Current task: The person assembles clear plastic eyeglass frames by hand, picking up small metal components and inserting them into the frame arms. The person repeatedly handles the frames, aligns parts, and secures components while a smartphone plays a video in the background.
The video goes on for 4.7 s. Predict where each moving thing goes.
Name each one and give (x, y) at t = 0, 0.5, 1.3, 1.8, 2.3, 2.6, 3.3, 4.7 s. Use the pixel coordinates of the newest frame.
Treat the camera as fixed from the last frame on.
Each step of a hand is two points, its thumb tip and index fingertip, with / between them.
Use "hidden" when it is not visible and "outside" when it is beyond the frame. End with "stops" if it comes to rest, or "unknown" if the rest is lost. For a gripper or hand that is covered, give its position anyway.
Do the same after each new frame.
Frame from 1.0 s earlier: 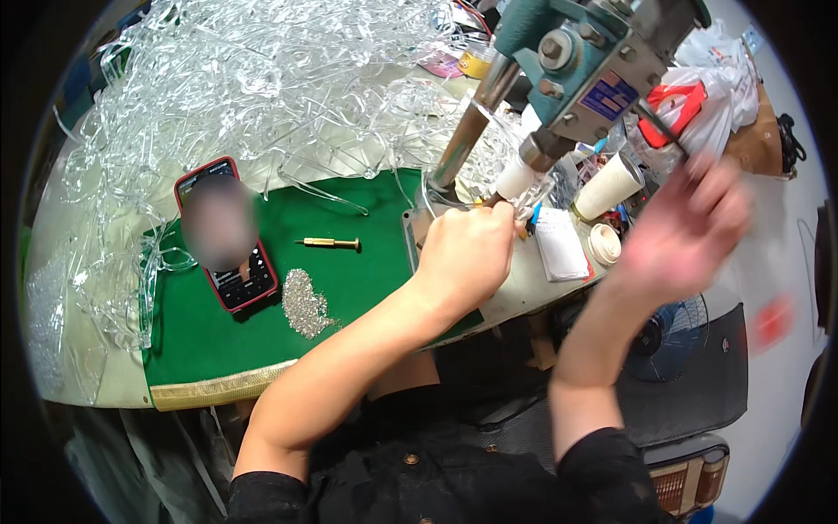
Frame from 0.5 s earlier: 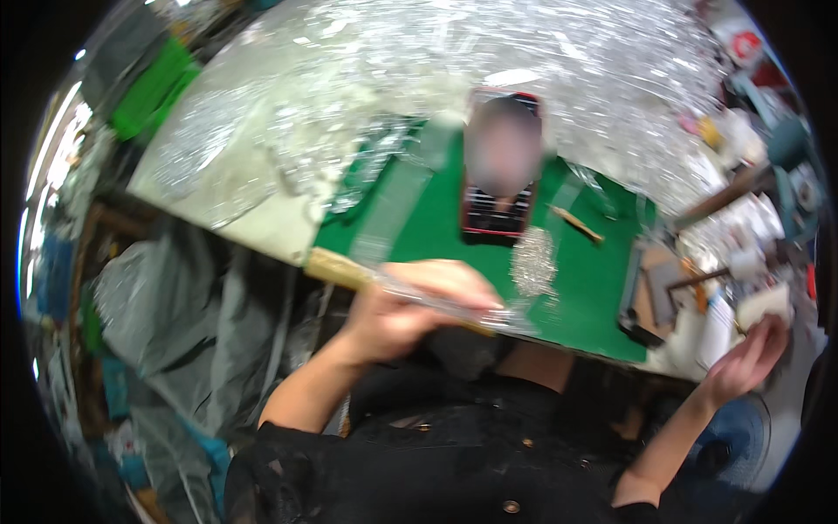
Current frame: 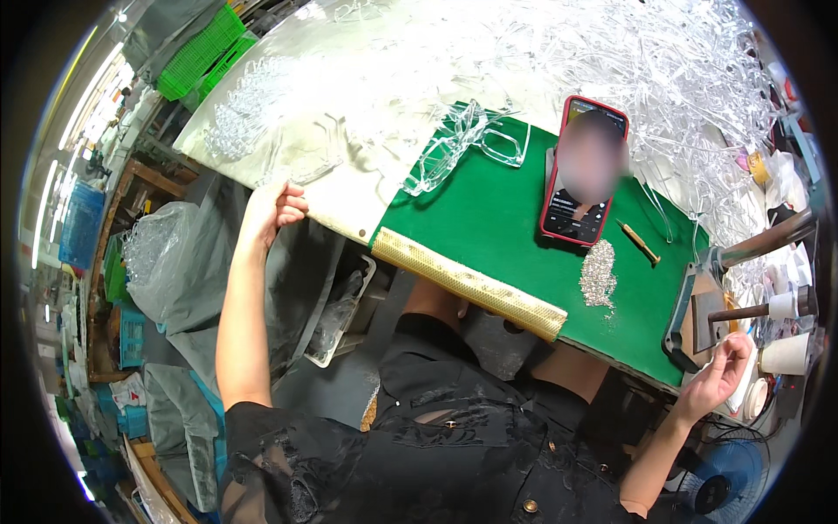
clear plastic eyeglass frame: (437, 159) (462, 133) (458, 140) (455, 27) (548, 106) (458, 30) (451, 333) (540, 369)
clear plastic eyeglass frame: (490, 139) (490, 139) (490, 139) (490, 139) (482, 162) (499, 182) stops
left hand: (283, 177)/(297, 193) (440, 77)/(436, 103) (381, 132)/(384, 122) (457, 18)/(456, 26) (543, 85)/(527, 74) outside/(496, 29) (461, 387)/(513, 256) (548, 348)/(567, 332)
right hand: (722, 348)/(728, 345) (694, 353)/(699, 351) (653, 351)/(658, 353) (627, 353)/(630, 353) (496, 326)/(499, 259) (488, 264)/(501, 199) (624, 339)/(624, 330) (609, 330)/(620, 327)

